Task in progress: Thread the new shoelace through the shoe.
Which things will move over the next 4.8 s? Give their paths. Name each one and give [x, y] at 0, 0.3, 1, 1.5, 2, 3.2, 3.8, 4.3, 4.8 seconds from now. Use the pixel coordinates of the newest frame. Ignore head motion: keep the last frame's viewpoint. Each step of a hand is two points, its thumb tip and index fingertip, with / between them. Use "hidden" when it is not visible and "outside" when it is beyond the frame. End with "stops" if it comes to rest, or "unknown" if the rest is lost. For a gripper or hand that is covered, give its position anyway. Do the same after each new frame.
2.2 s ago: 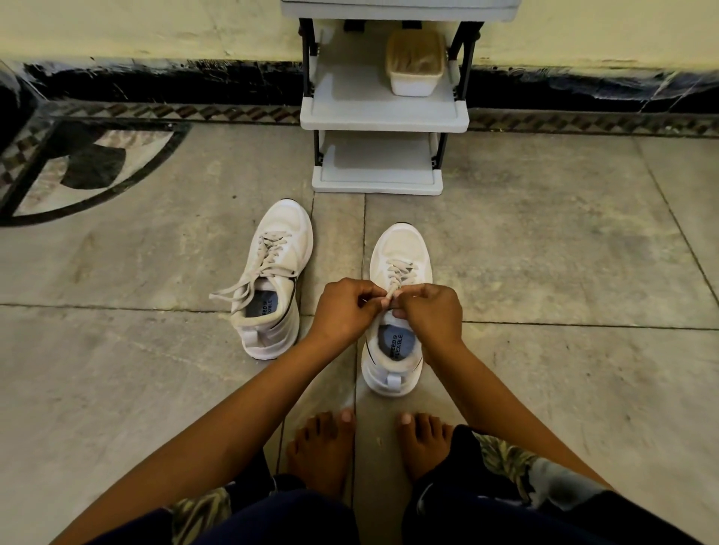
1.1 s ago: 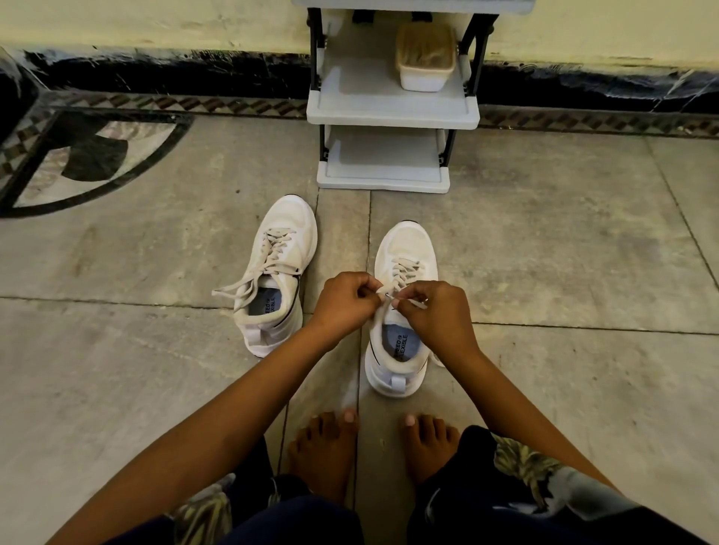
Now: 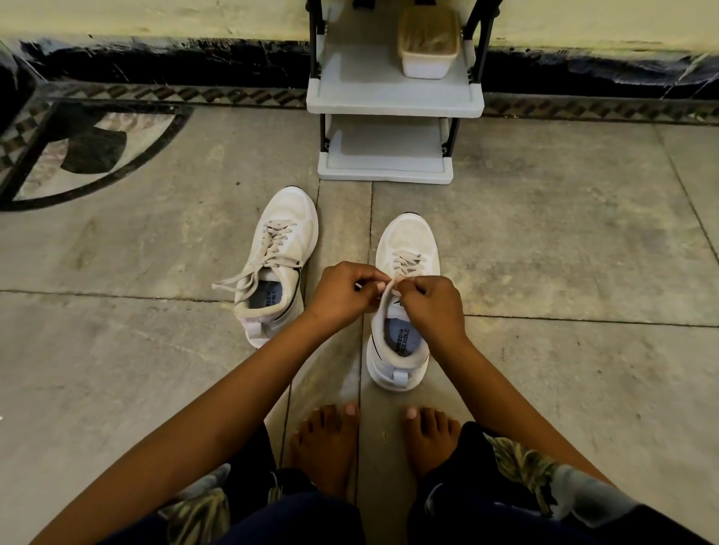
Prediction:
white shoelace: [399, 278] [400, 279] [396, 275] [384, 271] [408, 283] stops
left hand: [378, 282]/[391, 280] [386, 279]/[388, 281] [360, 337]/[351, 350] [322, 232]/[332, 240] [405, 283]/[403, 285] [399, 287]/[400, 294] [398, 295]/[406, 300] [415, 289]/[411, 300] [416, 293]/[415, 302]
right hand: [398, 278]/[395, 299] [391, 288]/[392, 291] [394, 309]/[416, 260] [397, 306]/[418, 274] [415, 295]/[416, 297] [409, 299]/[414, 294] [412, 305]/[415, 297] [413, 296]/[413, 290] [410, 300]/[414, 291]

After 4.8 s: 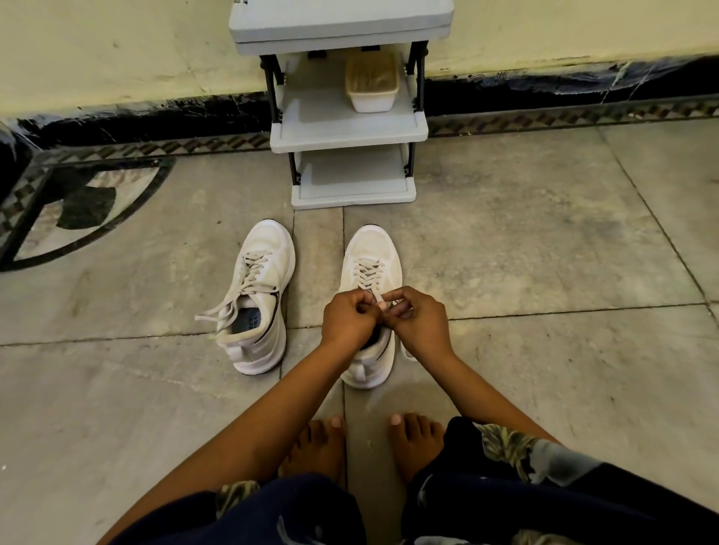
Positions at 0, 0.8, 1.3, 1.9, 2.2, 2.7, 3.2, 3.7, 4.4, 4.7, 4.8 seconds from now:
white shoelace: [377, 298] [405, 289] [387, 299] [393, 294] [409, 292] [401, 308] [398, 290] [393, 264] [375, 274] [363, 280] [363, 291]
left hand: [383, 303]/[382, 311] [357, 295]/[355, 292] [359, 299]/[357, 288] [376, 323]/[358, 292] [373, 325]/[353, 292] [355, 310]/[346, 292] [349, 307]/[343, 295] [389, 274]/[422, 272] [357, 271]/[340, 271] [350, 276]/[355, 271] [352, 296]/[349, 285]
right hand: [379, 311]/[382, 301] [466, 246]/[453, 251] [399, 296]/[406, 299] [414, 278]/[405, 288] [453, 227]/[446, 234] [421, 319]/[417, 310] [425, 274]/[420, 294] [400, 181]/[384, 185] [391, 277]/[402, 249] [370, 282]/[364, 281] [371, 297]/[367, 296]

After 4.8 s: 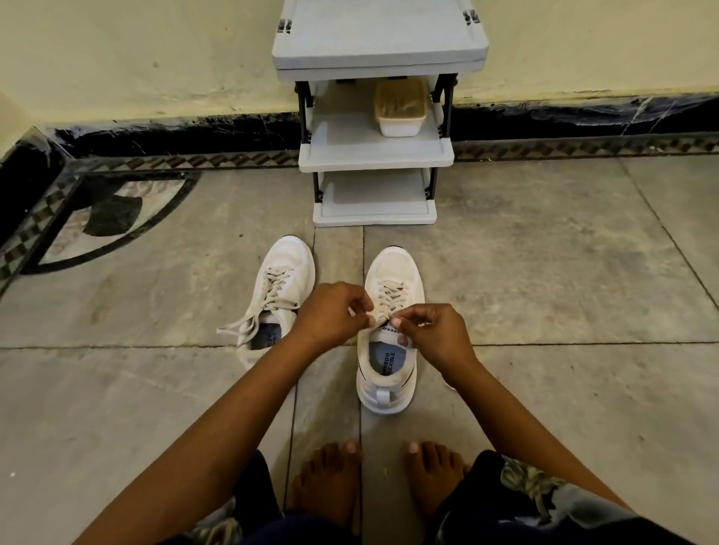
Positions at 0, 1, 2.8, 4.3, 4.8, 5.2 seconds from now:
white shoelace: [386, 312] [374, 321] [389, 313] [398, 250] [399, 236] [400, 235]
left hand: [375, 317]/[372, 306] [361, 327]/[369, 322] [372, 309]/[362, 325] [389, 111]/[388, 99] [397, 107]/[400, 101] [402, 107]/[406, 107]
right hand: [394, 319]/[390, 318] [379, 322]/[388, 303] [388, 339]/[405, 292] [414, 153]/[408, 157] [419, 118]/[410, 116] [415, 111]/[407, 110]

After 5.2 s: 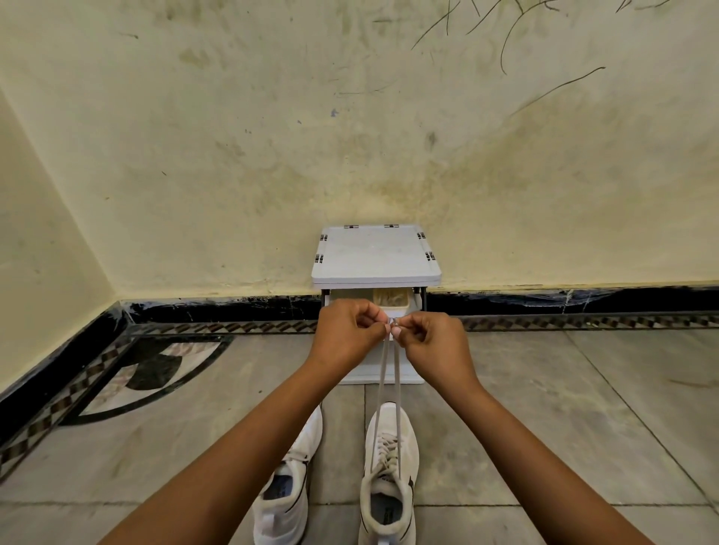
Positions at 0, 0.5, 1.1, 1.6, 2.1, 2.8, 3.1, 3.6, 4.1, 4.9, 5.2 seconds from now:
white shoelace: [389, 394] [386, 398] [386, 396] [379, 410] [381, 415] [390, 415] [383, 441] [385, 465] [386, 472] [386, 475] [385, 479]
left hand: [386, 324]/[389, 325] [374, 324]/[377, 324] [379, 368]/[389, 364] [369, 374]/[378, 379] [381, 404]/[385, 409] [383, 400]/[378, 407] [304, 430]/[299, 437] [353, 452]/[352, 442] [346, 454]/[350, 456] [367, 458]/[367, 457] [361, 474]/[362, 478]
right hand: [394, 324]/[390, 323] [395, 332]/[393, 338] [382, 371]/[392, 353] [378, 388]/[384, 388] [380, 400]/[386, 402] [399, 396]/[409, 397] [446, 405]/[444, 410] [407, 470]/[400, 455] [420, 468]/[420, 469] [408, 474]/[405, 464] [409, 479]/[410, 471]

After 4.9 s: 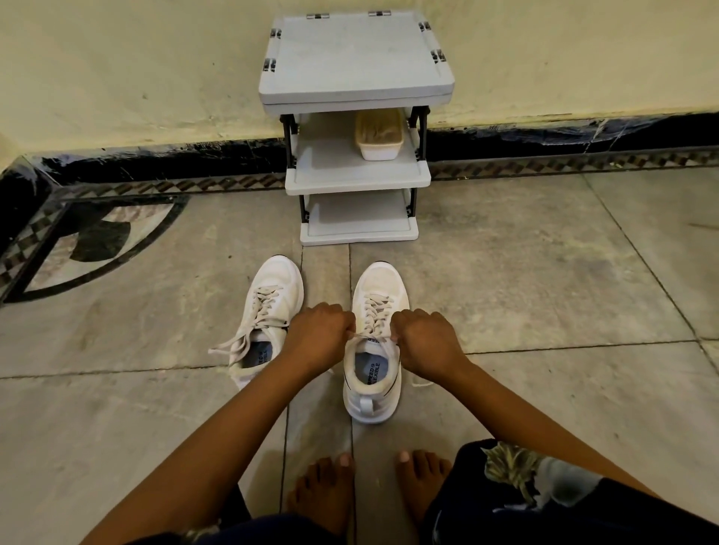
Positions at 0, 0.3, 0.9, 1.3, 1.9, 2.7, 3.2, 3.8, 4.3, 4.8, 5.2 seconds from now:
white shoelace: [375, 336] [374, 340] [379, 338] [376, 338] [371, 321] [376, 311] [372, 321] [371, 317] [373, 323] stops
left hand: [353, 322]/[353, 320] [348, 337]/[348, 340] [354, 341]/[354, 347] [350, 337]/[349, 345] [358, 297]/[368, 300] [374, 321]/[382, 312] [367, 307]/[376, 304] [362, 318]/[364, 302] [370, 314]/[375, 315] [369, 310]/[370, 319] [379, 338]/[380, 335]
right hand: [399, 334]/[395, 324] [399, 338]/[401, 330] [411, 332]/[407, 330] [405, 336]/[398, 339] [386, 309]/[367, 302] [382, 313]/[378, 301] [379, 323]/[369, 319] [376, 313]/[374, 299] [374, 319]/[379, 322] [374, 325]/[380, 325] [377, 318]/[385, 320]

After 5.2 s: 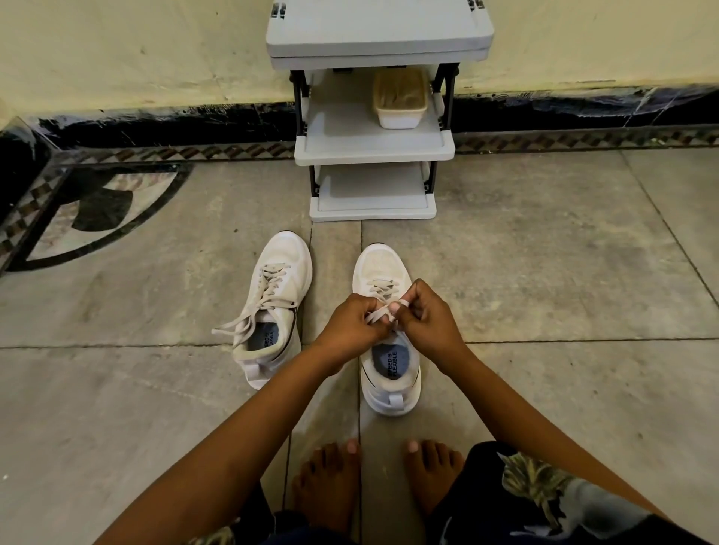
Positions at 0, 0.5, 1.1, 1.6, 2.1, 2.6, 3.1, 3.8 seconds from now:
white shoelace: [386, 310] [393, 313] [386, 322] [386, 325] [385, 324] [384, 325] [385, 326] [381, 333]
left hand: [392, 324]/[394, 322] [397, 311]/[397, 304] [339, 314]/[340, 317] [332, 315]/[334, 313] [330, 314]/[329, 312] [330, 314]/[328, 312] [330, 311]/[328, 312] [289, 351]/[278, 335]
right hand: [391, 303]/[400, 306] [399, 303]/[402, 307] [419, 316]/[430, 321] [429, 319]/[439, 323] [429, 317]/[439, 321] [429, 317]/[438, 321] [430, 317]/[439, 321] [363, 372]/[379, 371]

